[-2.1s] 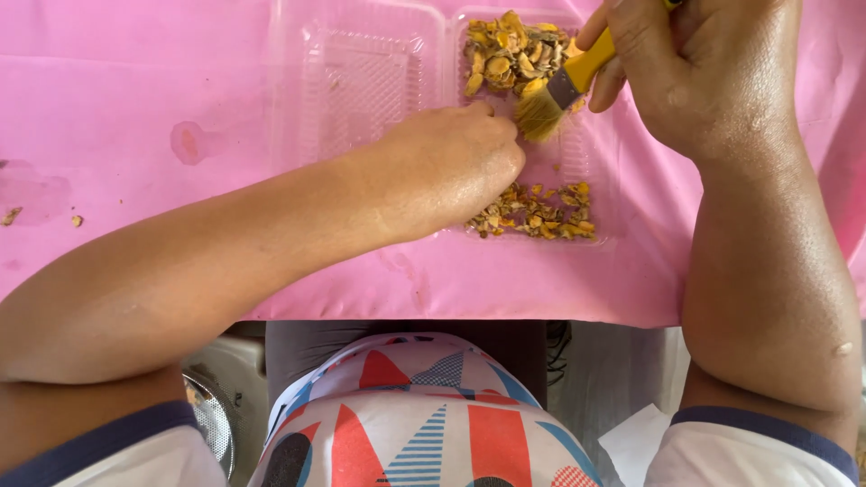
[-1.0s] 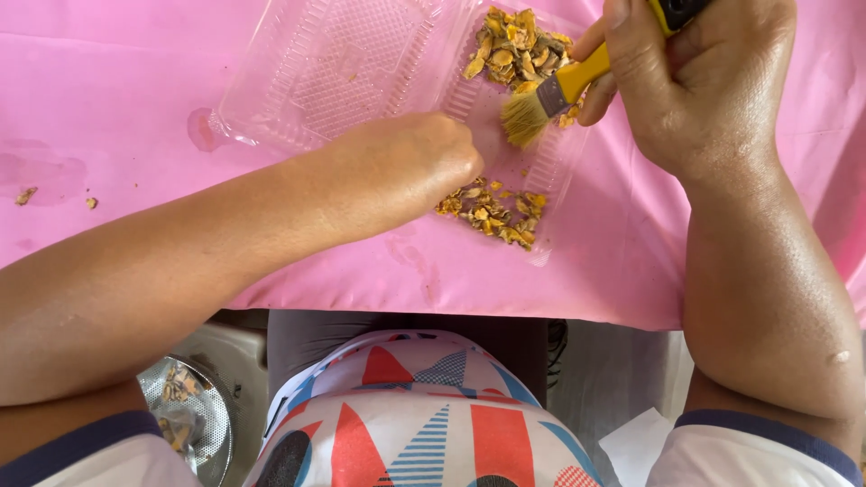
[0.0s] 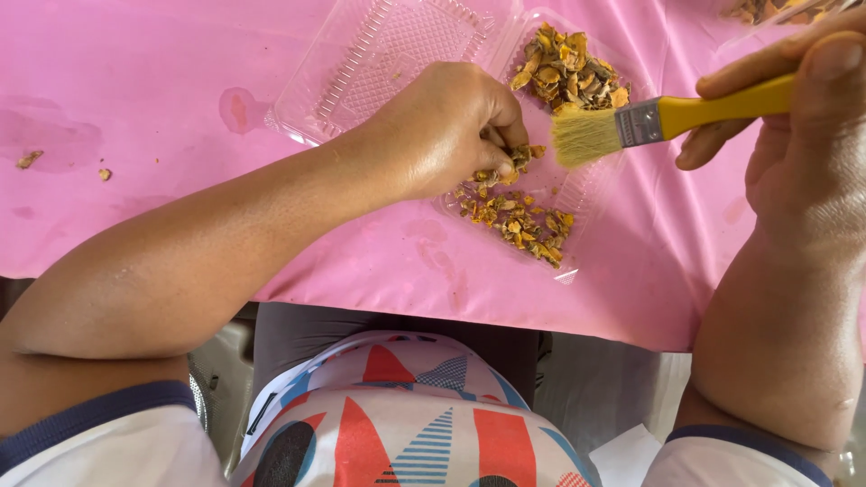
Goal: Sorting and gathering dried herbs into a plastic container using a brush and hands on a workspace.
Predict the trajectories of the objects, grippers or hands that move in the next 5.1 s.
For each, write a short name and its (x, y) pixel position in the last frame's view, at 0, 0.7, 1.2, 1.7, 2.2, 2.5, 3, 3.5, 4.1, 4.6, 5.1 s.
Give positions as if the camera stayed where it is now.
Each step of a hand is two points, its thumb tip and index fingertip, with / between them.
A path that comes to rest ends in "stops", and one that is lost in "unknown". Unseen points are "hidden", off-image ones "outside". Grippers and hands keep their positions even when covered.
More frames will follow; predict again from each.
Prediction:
yellow-handled paintbrush: (710, 108) (723, 114) (721, 128) (713, 99) (741, 107) (723, 130) (697, 145) (739, 122) (791, 18) (787, 13) (713, 96)
pinch of dried yellow herbs: (514, 161) (520, 148) (527, 129) (525, 132) (537, 112) (535, 119) (525, 140) (535, 127) hidden hidden hidden
left hand: (505, 173)/(521, 154) (531, 143)/(541, 118) (532, 125)/(535, 98) (532, 128)/(540, 106) (533, 117)/(535, 90) (537, 121)/(537, 92) (533, 130)/(555, 110) (536, 129)/(541, 98) (579, 37)/(579, 67) (578, 37)/(579, 74) (502, 147)/(524, 150)
right hand: (840, 45)/(762, 61) outside/(803, 94) (826, 71)/(809, 69) (832, 36)/(815, 37) outside/(769, 88) outside/(732, 123) (819, 139)/(766, 119) (847, 53)/(830, 57) outside/(839, 25) outside/(825, 25) (755, 3)/(722, 86)

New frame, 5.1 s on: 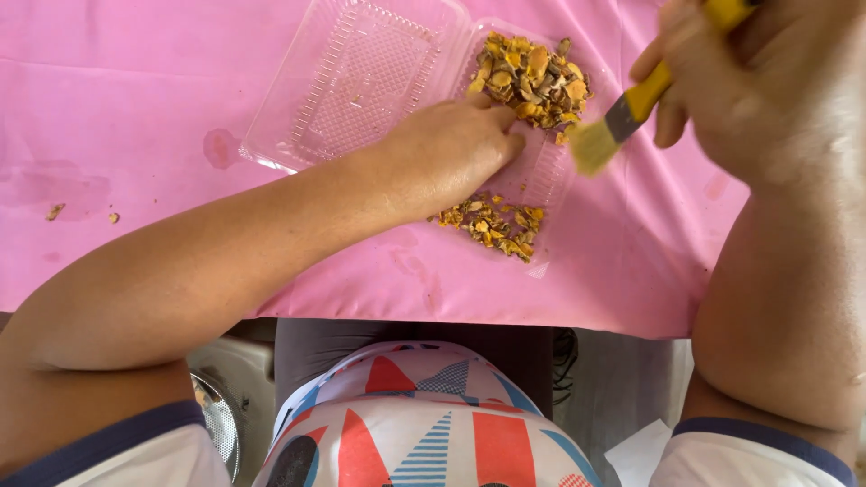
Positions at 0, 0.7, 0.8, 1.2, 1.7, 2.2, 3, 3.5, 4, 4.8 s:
yellow-handled paintbrush: (652, 87) (617, 109) (618, 112) (616, 116) (618, 112) (615, 112) (623, 107) (625, 104) (657, 88) (660, 84)
pinch of dried yellow herbs: hidden hidden hidden hidden hidden hidden hidden hidden (479, 217) (487, 124)
left hand: (473, 159)/(494, 158) (479, 233)/(499, 259) (481, 238)/(489, 255) (478, 226)/(491, 246) (486, 233)/(491, 248) (451, 236)/(469, 254) (460, 237)/(460, 250) (455, 233)/(454, 247) (451, 211)/(470, 235) (479, 121)/(482, 100)
right hand: outside/(659, 76) (656, 60)/(620, 95) (656, 65)/(619, 97) (649, 73)/(617, 107) (650, 70)/(620, 104) (648, 68)/(616, 103) (651, 49)/(625, 86) (647, 39)/(621, 90) (687, 11)/(673, 45) (706, 7)/(720, 17)

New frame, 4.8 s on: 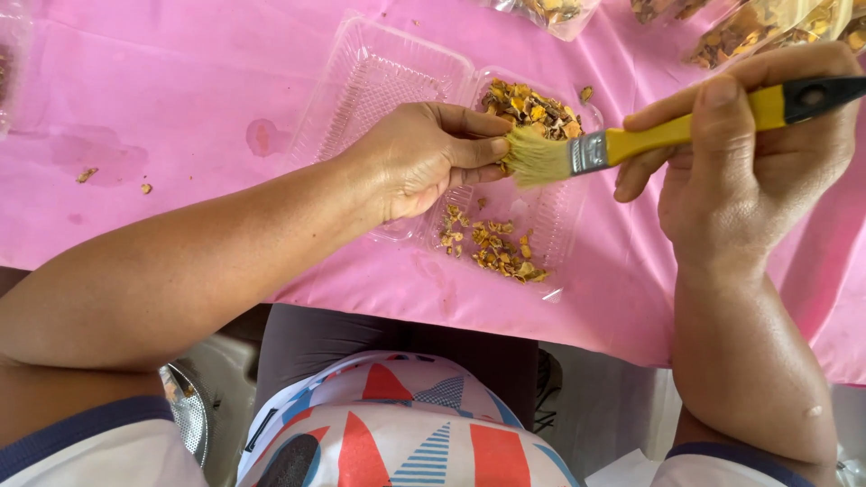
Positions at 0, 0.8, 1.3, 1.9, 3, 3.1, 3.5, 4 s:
yellow-handled paintbrush: (677, 133) (614, 54) (612, 55) (650, 107) (606, 170) (606, 171) (597, 173) (597, 174)
left hand: (504, 148)/(508, 130) (510, 127)/(510, 121) (454, 173)/(464, 184) (477, 222)/(481, 233) (506, 256)/(506, 271) (520, 250)/(518, 261) (511, 251)/(501, 272) (526, 281)/(541, 300)
right hand: (720, 77)/(728, 86) (603, 103)/(573, 101) (609, 106)/(578, 104) (622, 94)/(617, 90) (562, 156)/(566, 144) (562, 157)/(566, 148) (559, 160)/(557, 150) (559, 163)/(560, 153)

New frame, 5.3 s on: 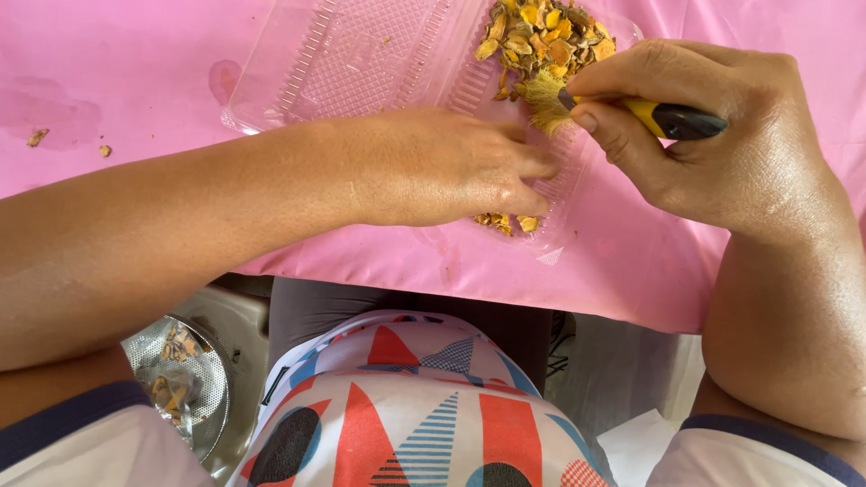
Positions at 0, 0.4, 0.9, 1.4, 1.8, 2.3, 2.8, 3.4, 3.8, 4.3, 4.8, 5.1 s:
yellow-handled paintbrush: (628, 108) (625, 108) (627, 115) (760, 36) (715, 98) (699, 102) outside (781, 8) (740, 46) (658, 94) (651, 97) (643, 94)
clear plastic clamshell container: (436, 97) (432, 93) (433, 83) (425, 77) (425, 77) (425, 77) (425, 77) (425, 77) (425, 77) (425, 77) (417, 88) (409, 103)
pinch of dried yellow herbs: hidden hidden hidden (508, 72) (502, 55) (491, 51) (519, 0) hidden hidden hidden hidden hidden
left hand: (503, 203)/(496, 212) (491, 180)/(478, 196) (446, 184)/(438, 201) (499, 83)/(514, 54) (492, 56)/(502, 35) (485, 53)/(491, 27) (515, 15)/outside (471, 5)/outside (470, 100)/(486, 105) (437, 183)/(435, 202) (418, 172)/(431, 194) (430, 187)/(426, 208)
right hand: (590, 93)/(583, 99) (587, 94)/(583, 97) (580, 105)/(578, 101) outside (788, 18)/(749, 49) (754, 22)/(700, 49) outside outside outside (625, 42)/(621, 70) (622, 50)/(614, 76) (609, 49)/(602, 75)

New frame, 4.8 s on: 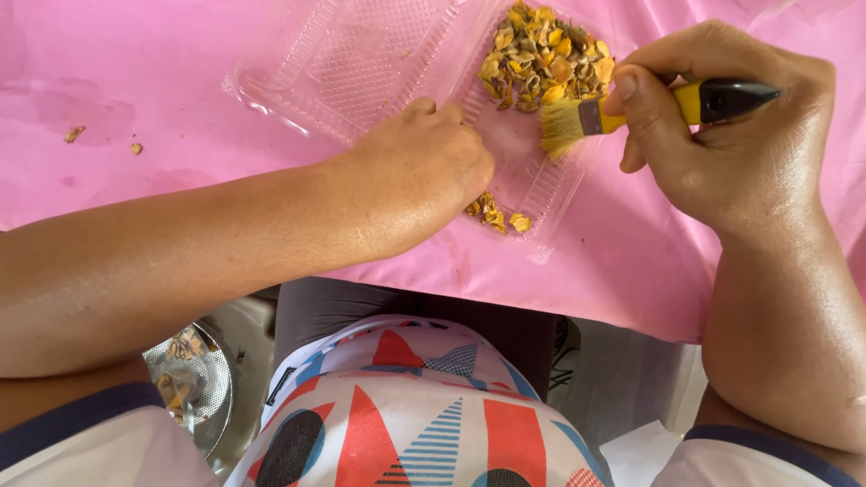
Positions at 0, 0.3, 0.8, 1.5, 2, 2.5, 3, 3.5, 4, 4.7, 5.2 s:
yellow-handled paintbrush: (656, 111) (648, 108) (654, 113) (650, 118) (644, 114) (648, 113) (644, 114) (721, 90) (725, 110) (723, 96) (723, 53)
clear plastic clamshell container: (433, 97) (424, 111) (433, 121) (438, 125) (430, 119) (423, 112) stops
pinch of dried yellow herbs: hidden hidden hidden hidden (487, 201) (483, 207) (488, 221) (500, 123) (500, 99) (505, 100) (516, 101)
left hand: (429, 178)/(440, 200) (439, 194)/(435, 214) (538, 244)/(479, 240) (506, 220)/(507, 238) (460, 224)/(464, 227) (463, 194)/(452, 214) (464, 200)/(441, 214) (503, 129)/(521, 102) (494, 100)/(500, 80) (498, 101)/(506, 76) (510, 104)/(522, 80)
right hand: (629, 66)/(621, 91) (617, 65)/(609, 89) (612, 67)/(600, 104) (613, 76)/(597, 110) (607, 76)/(595, 104) (609, 74)/(597, 108) (614, 75)/(595, 101) (802, 6)/(771, 30) outside/(772, 76) outside/(786, 67) outside/(767, 3)

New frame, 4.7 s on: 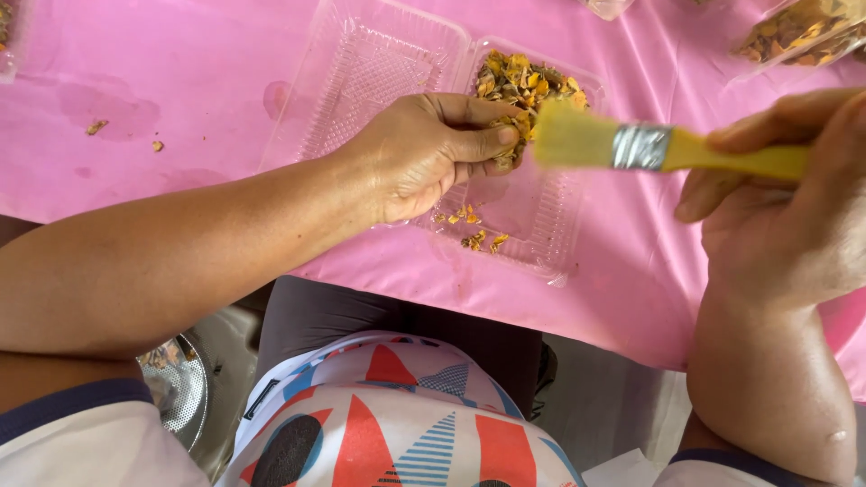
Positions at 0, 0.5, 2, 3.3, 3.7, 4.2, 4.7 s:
yellow-handled paintbrush: (710, 153) (711, 118) (735, 96) (652, 180) stops
left hand: (509, 138)/(517, 117) (522, 142)/(532, 122) (503, 106)/(526, 101) (442, 219)/(436, 234) (494, 267)/(483, 272) (483, 239)/(492, 261) (480, 231)/(489, 244)
right hand: (864, 109)/(762, 134) (823, 49)/(746, 80) (818, 46)/(745, 87) (623, 135)/(623, 152) (620, 136)/(615, 164) stops

